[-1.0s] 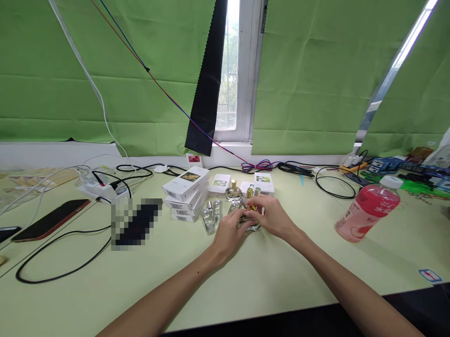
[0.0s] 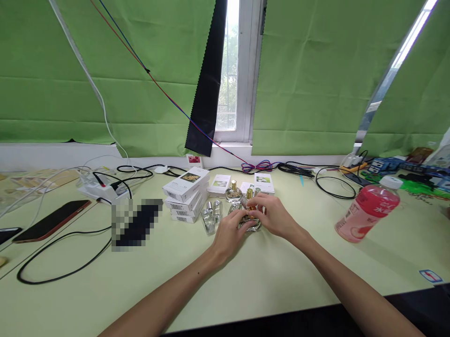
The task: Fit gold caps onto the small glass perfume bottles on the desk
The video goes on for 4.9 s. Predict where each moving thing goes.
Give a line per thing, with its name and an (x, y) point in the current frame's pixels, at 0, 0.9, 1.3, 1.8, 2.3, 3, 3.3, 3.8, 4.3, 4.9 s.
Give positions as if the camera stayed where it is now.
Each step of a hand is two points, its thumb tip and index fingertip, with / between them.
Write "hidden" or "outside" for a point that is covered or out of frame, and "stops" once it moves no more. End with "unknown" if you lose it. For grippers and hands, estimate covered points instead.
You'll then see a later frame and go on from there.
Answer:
left hand: (252, 221)/(253, 216) (250, 220)/(252, 218) (252, 220)/(252, 217) (255, 222)/(252, 216) (257, 224)/(252, 217) (254, 222)/(250, 220) (253, 222)/(249, 226) (255, 228)/(250, 240) (256, 229)/(253, 240) (258, 230)/(257, 238)
right hand: (251, 210)/(248, 211) (248, 209)/(251, 214) (247, 206)/(254, 215) (251, 198)/(251, 202) (257, 195)/(255, 196) (256, 196)/(261, 204) (256, 198)/(263, 205) (259, 196)/(264, 204) (264, 190)/(265, 195) (263, 191)/(266, 197)

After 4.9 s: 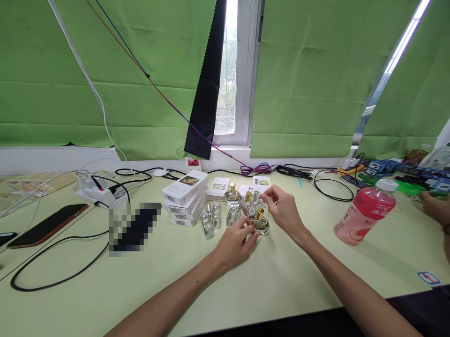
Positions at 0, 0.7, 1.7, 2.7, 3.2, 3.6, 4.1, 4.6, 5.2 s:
round glass perfume bottle with gold top: (259, 224) (259, 224) (265, 221) (269, 213) (267, 210) stops
left hand: (257, 234)/(256, 242) (243, 217)/(244, 215) (239, 217)/(240, 209) (237, 218)/(237, 203) stops
right hand: (262, 194)/(265, 200) (257, 196)/(269, 207) (265, 218)/(265, 215) (268, 204)/(271, 204) (267, 203)/(267, 202) (266, 203)/(267, 200) (263, 205)/(265, 193) (266, 207)/(264, 192) (263, 209)/(263, 194)

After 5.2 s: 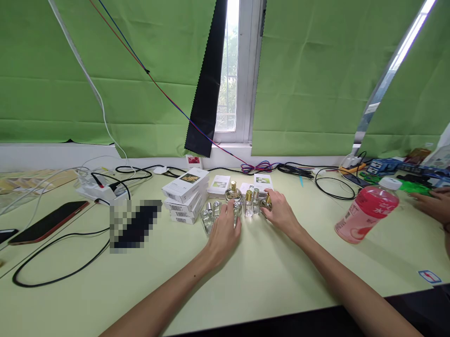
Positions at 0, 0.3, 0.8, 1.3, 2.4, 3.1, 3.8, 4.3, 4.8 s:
left hand: (236, 217)/(237, 201) (237, 218)/(237, 201) (237, 218)/(236, 201) (238, 218)/(238, 202) (258, 239)/(260, 240) stops
right hand: (264, 208)/(264, 192) (263, 208)/(263, 192) (263, 206)/(262, 190) (258, 206)/(259, 190) (255, 211)/(249, 185) (254, 214)/(249, 189) (252, 202)/(249, 192) (253, 193)/(249, 191) (250, 201)/(250, 190)

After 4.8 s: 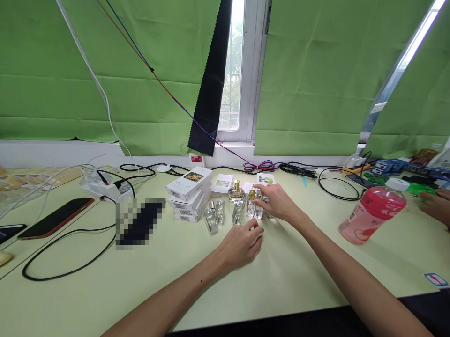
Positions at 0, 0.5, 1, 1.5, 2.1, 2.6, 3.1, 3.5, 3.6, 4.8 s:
left hand: (260, 237)/(260, 239) (261, 237)/(261, 239) (261, 237)/(261, 240) (261, 237)/(262, 239) (257, 231)/(259, 232) (242, 215)/(240, 201) (244, 218)/(241, 198) (247, 219)/(239, 198) (247, 219)/(239, 199) (243, 221)/(237, 216)
right hand: (253, 200)/(253, 189) (257, 191)/(253, 188) (260, 191)/(259, 186) (260, 200)/(258, 195) (259, 194)/(256, 193) (257, 196)/(257, 194) (258, 195)/(259, 196) (260, 194)/(259, 194) (260, 193)/(259, 192) (247, 211)/(240, 204)

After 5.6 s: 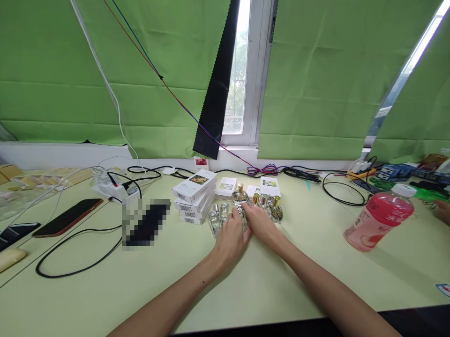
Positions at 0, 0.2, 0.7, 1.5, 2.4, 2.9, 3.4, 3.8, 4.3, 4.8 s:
right hand: (252, 218)/(243, 214) (252, 219)/(243, 216) (252, 221)/(242, 218) (253, 202)/(249, 208) (252, 203)/(249, 206) (249, 206)/(243, 201) (251, 204)/(245, 199) (251, 203)/(248, 201) (251, 203)/(245, 199) (247, 207)/(242, 205)

